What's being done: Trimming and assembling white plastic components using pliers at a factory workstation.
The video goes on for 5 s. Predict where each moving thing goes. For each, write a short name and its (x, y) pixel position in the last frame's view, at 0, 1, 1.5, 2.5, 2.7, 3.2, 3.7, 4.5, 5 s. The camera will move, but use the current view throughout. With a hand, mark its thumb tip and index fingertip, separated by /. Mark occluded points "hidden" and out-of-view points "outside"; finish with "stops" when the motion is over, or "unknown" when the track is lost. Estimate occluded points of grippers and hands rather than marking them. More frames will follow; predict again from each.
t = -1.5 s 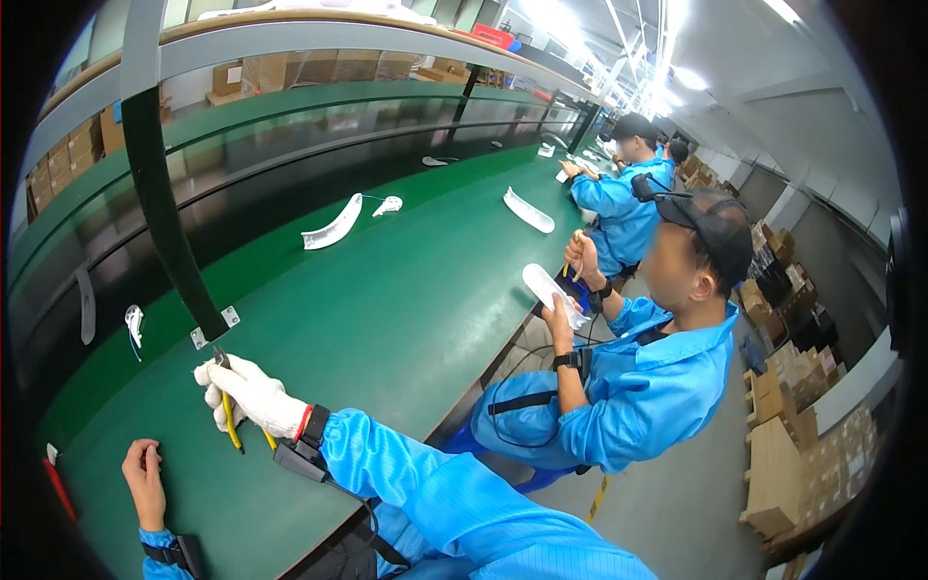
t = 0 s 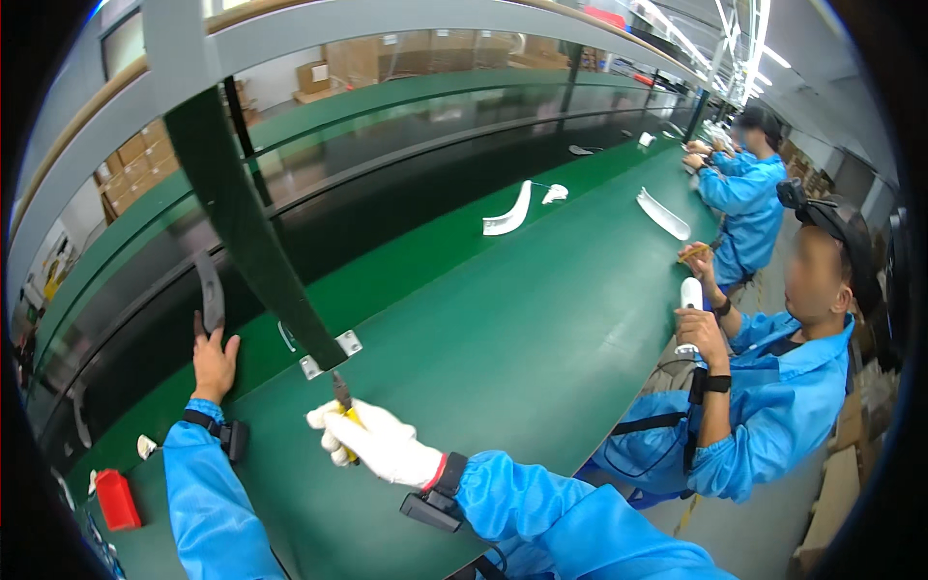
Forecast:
yellow-handled cutting pliers: (347, 410) (346, 409) (363, 408) (367, 535) (382, 536) (386, 542) (355, 555) (350, 556) (352, 539)
curved white plastic shell: (210, 293) (209, 467) (379, 550) (379, 578) outside (383, 575) (402, 579) (403, 567) (401, 566)
left hand: (233, 341)/(220, 317) (141, 450)/(146, 440) (340, 498)/(338, 488) (338, 510)/(336, 497) (345, 558)/(344, 548) outside outside/(422, 564) (375, 568)/(421, 552) (373, 565)/(419, 555)
right hand: (324, 415)/(322, 424) (336, 396)/(327, 400) (354, 386)/(340, 388) (355, 531)/(345, 531) (365, 534)/(355, 528) (372, 538)/(359, 533) (347, 551)/(339, 550) (339, 547)/(326, 542) (338, 532)/(332, 529)

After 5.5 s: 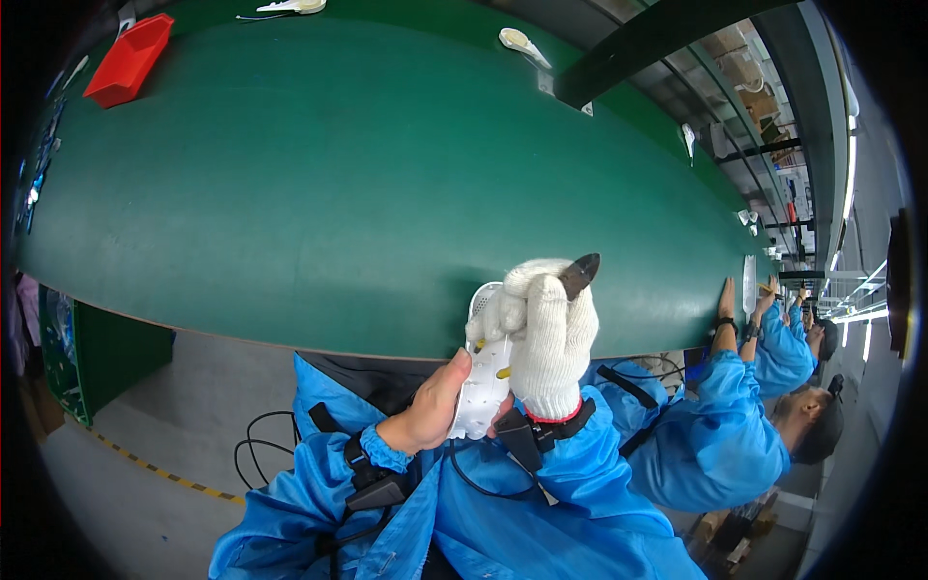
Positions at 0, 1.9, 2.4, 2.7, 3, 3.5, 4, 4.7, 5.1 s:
yellow-handled cutting pliers: (551, 300) (556, 273) (555, 312) (531, 349) (581, 290) (589, 291) (583, 285) (593, 274) (585, 299)
curved white plastic shell: (484, 362) (491, 360) (488, 362) (486, 352) (493, 350) (500, 353) (497, 352) (497, 328) (504, 310)
left hand: (459, 346)/(510, 366) (463, 347)/(511, 370) (465, 356)/(508, 358) (457, 354)/(504, 348) (464, 341)/(517, 373) (472, 347)/(524, 379) (469, 340)/(519, 377) (479, 379)/(495, 378) (494, 361)/(510, 364)
right hand: (548, 279)/(523, 277) (553, 251)/(525, 256) (513, 309)/(511, 280) (478, 342)/(473, 319) (580, 267)/(554, 270) (584, 271)/(556, 270) (576, 266)/(555, 264) (598, 248)/(567, 238) (587, 276)/(556, 276)

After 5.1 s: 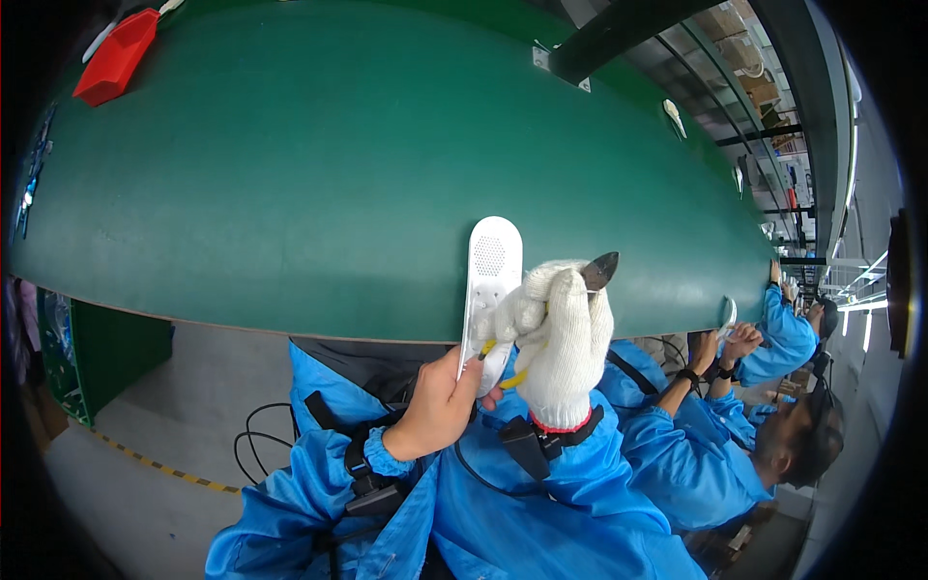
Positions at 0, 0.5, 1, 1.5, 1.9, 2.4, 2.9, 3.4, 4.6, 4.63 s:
yellow-handled cutting pliers: (567, 299) (562, 291) (566, 292) (567, 284) (569, 284) (564, 290) (552, 290) (541, 362) (617, 189) (615, 189)
curved white plastic shell: (489, 304) (493, 302) (491, 301) (486, 303) (491, 303) (488, 308) (479, 308) (488, 299) (444, 189) (433, 153)
left hand: (478, 358)/(496, 359) (480, 358)/(495, 362) (477, 358)/(493, 353) (474, 356)/(492, 362) (477, 356)/(494, 367) (474, 364)/(487, 373) (468, 362)/(480, 370) (472, 357)/(483, 357) (377, 262)/(385, 234) (359, 222)/(369, 193)
right hand: (568, 276)/(537, 275) (563, 262)/(537, 258) (557, 267)/(537, 262) (564, 260)/(538, 270) (560, 261)/(535, 273) (559, 267)/(537, 270) (547, 265)/(522, 267) (496, 336)/(500, 327) (626, 153)/(605, 157) (625, 153)/(604, 158)

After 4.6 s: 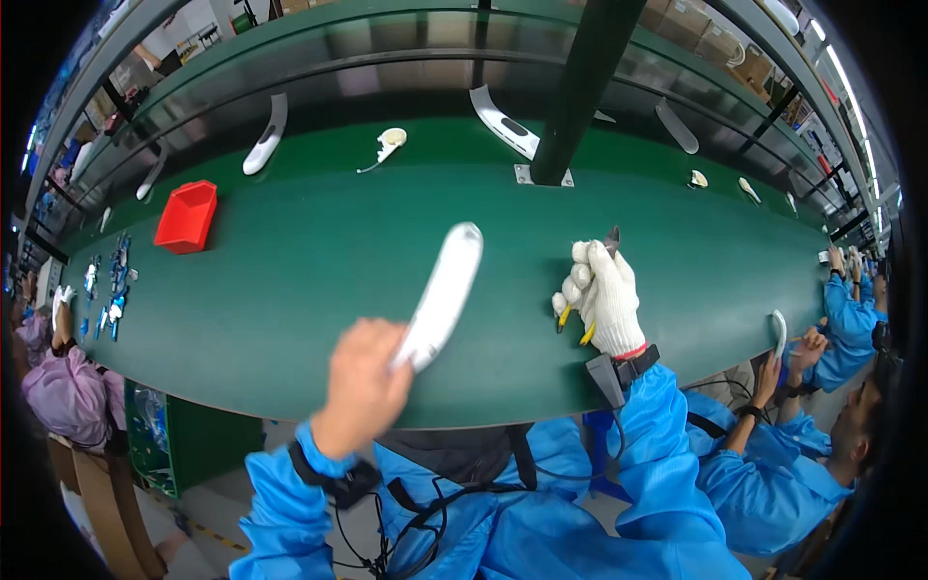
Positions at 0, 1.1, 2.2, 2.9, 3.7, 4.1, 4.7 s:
yellow-handled cutting pliers: (597, 275) (598, 159) (604, 211) (496, 296) (428, 316) (433, 319) (371, 331)
curved white plastic shell: (442, 297) (344, 148) stops
curved white plastic shell: (503, 125) (539, 135) (622, 152) (547, 193) (436, 420) (438, 420) (460, 430)
curved white plastic shell: (267, 138) (267, 138) (285, 120) (171, 264) (183, 261) stops
left hand: (403, 352)/(406, 333) (305, 227)/(303, 211) (293, 160)/(283, 138) (190, 310)/(176, 285) (332, 418)/(392, 436) (349, 407)/(413, 442) (367, 407)/(419, 431)
right hand: (596, 243)/(581, 253) (574, 153)/(591, 145) (599, 180)/(597, 182) (470, 275)/(480, 262) (412, 305)/(409, 285) (427, 305)/(421, 285) (357, 315)/(353, 312)

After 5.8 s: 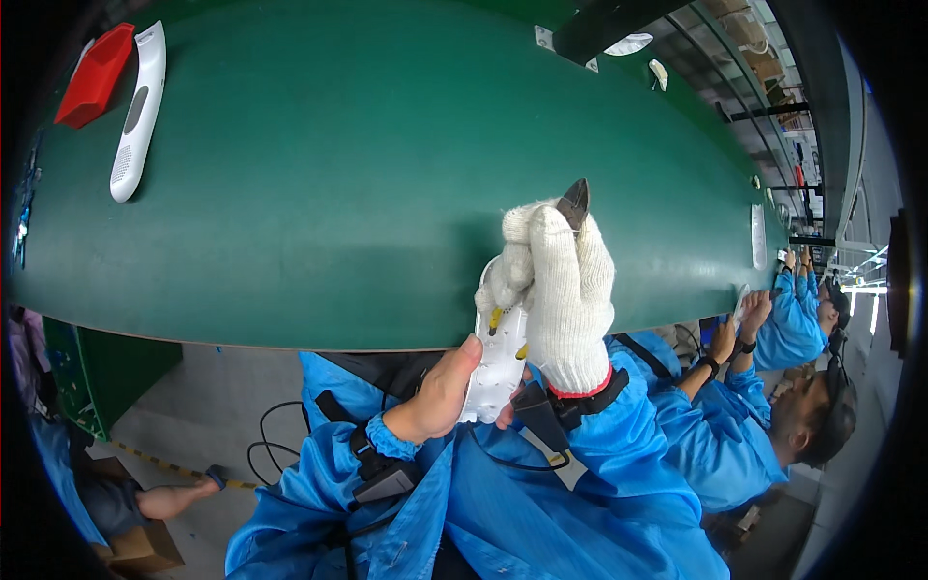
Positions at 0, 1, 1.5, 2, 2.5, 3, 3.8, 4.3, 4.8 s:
yellow-handled cutting pliers: (551, 244) (578, 245) (574, 232) (580, 246) (606, 259) (589, 285) (577, 284) (570, 269) (580, 268)
curved white plastic shell: (497, 342) (506, 332) (507, 334) (505, 333) (513, 298) (514, 295) (502, 299) (505, 295) (511, 295)
left hand: (469, 333)/(522, 352) (482, 330)/(535, 346) (481, 334)/(529, 343) (484, 338)/(528, 351) (508, 359)/(523, 354) (508, 354)/(519, 344) (496, 356)/(512, 359) (493, 351)/(508, 363) (501, 353)/(513, 355)
right hand: (543, 210)/(517, 224) (574, 212)/(546, 223) (569, 202)/(542, 212) (582, 214)/(553, 221) (612, 225)/(575, 224) (596, 254)/(567, 252) (581, 254)/(552, 254) (562, 248)/(544, 245) (578, 242)/(554, 243)

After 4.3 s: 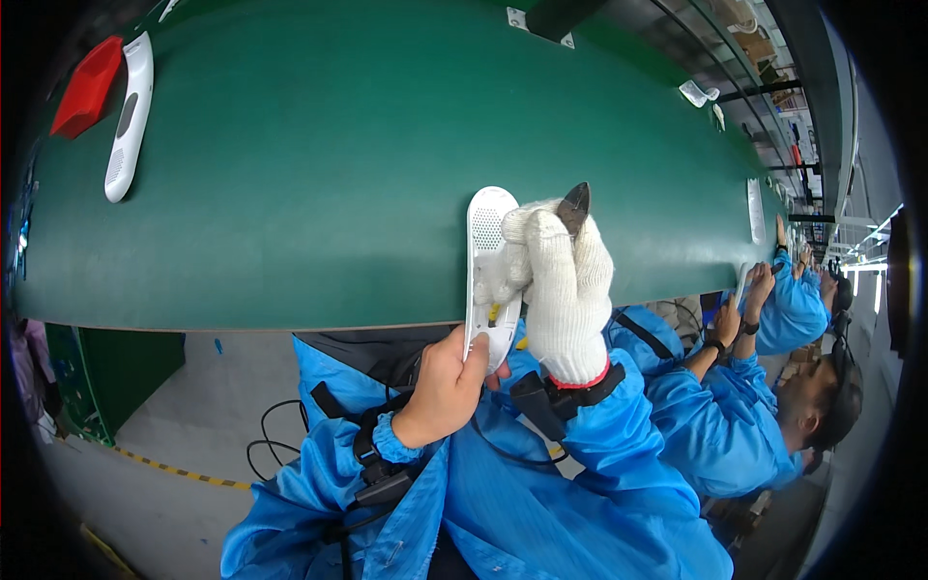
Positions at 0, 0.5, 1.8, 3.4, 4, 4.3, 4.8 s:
yellow-handled cutting pliers: (551, 242) (562, 241) (622, 164) (636, 48) (617, 16) (642, 50) (689, 134)
curved white plastic shell: (493, 278) (499, 278) (487, 46) outside stops
curved white plastic shell: hidden hidden outside outside outside (667, 9) (720, 69)
left hand: (481, 335)/(498, 347) (489, 337)/(503, 340) (314, 139)/(329, 110) (344, 61)/(360, 32) (340, 67)/(357, 33) (337, 67)/(355, 32) (324, 56)/(337, 26)
right hand: (541, 220)/(523, 219) (558, 213)/(534, 217) (632, 126)/(614, 127) (624, 34)/(630, 42) (596, 9)/(619, 18) (604, 12)/(613, 20) (692, 98)/(675, 100)

